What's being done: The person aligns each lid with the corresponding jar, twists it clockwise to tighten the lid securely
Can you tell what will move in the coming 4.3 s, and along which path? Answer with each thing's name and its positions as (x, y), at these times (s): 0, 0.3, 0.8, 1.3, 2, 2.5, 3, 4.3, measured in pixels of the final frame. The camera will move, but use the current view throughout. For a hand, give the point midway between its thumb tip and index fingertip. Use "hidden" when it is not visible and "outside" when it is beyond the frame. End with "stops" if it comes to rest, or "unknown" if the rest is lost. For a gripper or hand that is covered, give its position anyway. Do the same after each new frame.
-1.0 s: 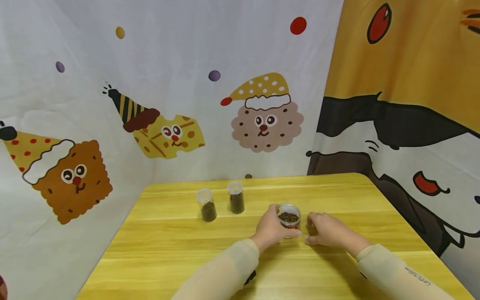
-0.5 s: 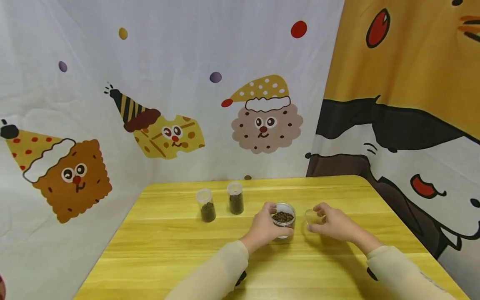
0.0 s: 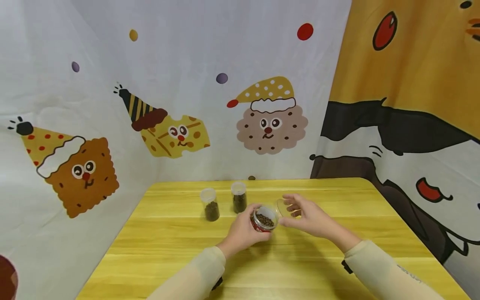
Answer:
clear jar with red label: (263, 221) (255, 221) (252, 219) (254, 220) (253, 220) (253, 219) (252, 220) (254, 223)
clear plastic lid: (286, 209) (266, 214) (265, 212) (266, 214) stops
left hand: (269, 220) (264, 221) (259, 218) (262, 221) stops
right hand: (282, 209) (260, 215) (260, 213) (260, 214) (259, 213) (259, 216) (260, 215) (263, 220)

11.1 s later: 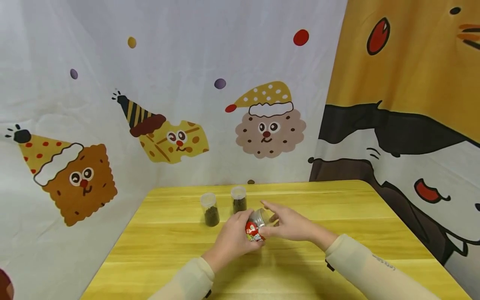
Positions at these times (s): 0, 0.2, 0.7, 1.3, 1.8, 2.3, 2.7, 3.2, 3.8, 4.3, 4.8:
left hand: (260, 227) (259, 230) (263, 231) (272, 238) (266, 229) (262, 230) (264, 233) (264, 234) (259, 232) (257, 233) (260, 236)
right hand: (261, 216) (262, 225) (262, 220) (265, 225) (263, 216) (262, 225) (263, 224) (263, 226) (264, 224) (264, 223) (263, 229)

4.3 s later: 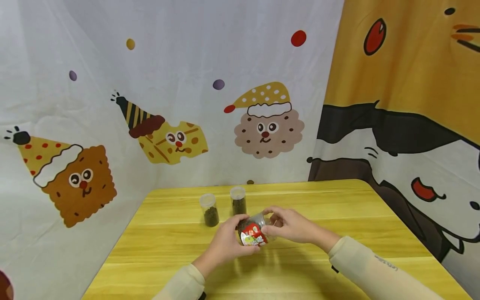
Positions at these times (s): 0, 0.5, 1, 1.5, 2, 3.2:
clear jar with red label: (253, 232) (253, 235) (255, 236) (260, 238) (264, 235) (268, 222)
clear plastic lid: (265, 223) (263, 227) (264, 229) (267, 229) (269, 227) (268, 212)
left hand: (256, 233) (259, 236) (260, 239) (265, 240) (268, 237) (269, 216)
right hand: (263, 222) (262, 229) (261, 231) (259, 232) (263, 227) (282, 222)

